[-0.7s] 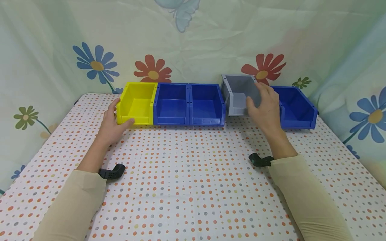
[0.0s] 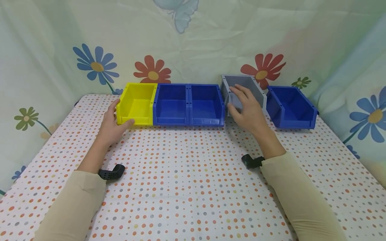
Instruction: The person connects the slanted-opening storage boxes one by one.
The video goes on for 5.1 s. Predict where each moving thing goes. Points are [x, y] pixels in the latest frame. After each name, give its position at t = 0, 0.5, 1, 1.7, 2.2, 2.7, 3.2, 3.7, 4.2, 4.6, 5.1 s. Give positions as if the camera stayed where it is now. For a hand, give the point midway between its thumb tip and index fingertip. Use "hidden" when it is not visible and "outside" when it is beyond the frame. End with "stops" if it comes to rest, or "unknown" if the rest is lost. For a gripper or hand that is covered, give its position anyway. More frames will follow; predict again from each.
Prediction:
gray storage box: [243, 96] [243, 97] [243, 98] [242, 101] [241, 103] [241, 104] stops
right hand: [238, 96] [235, 98] [233, 101] [231, 104] unknown

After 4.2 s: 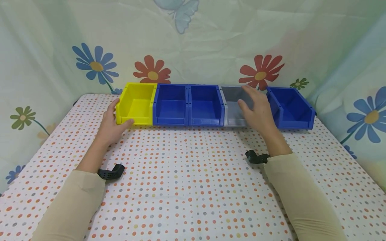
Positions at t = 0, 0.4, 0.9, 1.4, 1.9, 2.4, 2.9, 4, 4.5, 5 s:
blue storage box: [288, 108] [288, 108] [288, 108] [288, 108] [288, 108] [289, 108] [288, 107] [286, 97] [279, 95] [277, 96]
right hand: [250, 93] [270, 85] [287, 81] [313, 82] [328, 99] [323, 108] [323, 110] [320, 100] [313, 96] [311, 96]

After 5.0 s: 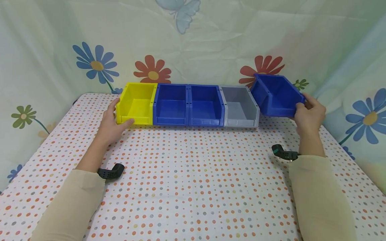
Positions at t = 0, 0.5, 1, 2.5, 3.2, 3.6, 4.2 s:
blue storage box: [277, 96] [276, 98] [277, 98] [277, 98] [275, 101] [275, 102] [274, 104]
right hand: [310, 97] [309, 99] [312, 94] [272, 98] [270, 101] [269, 102] [268, 104]

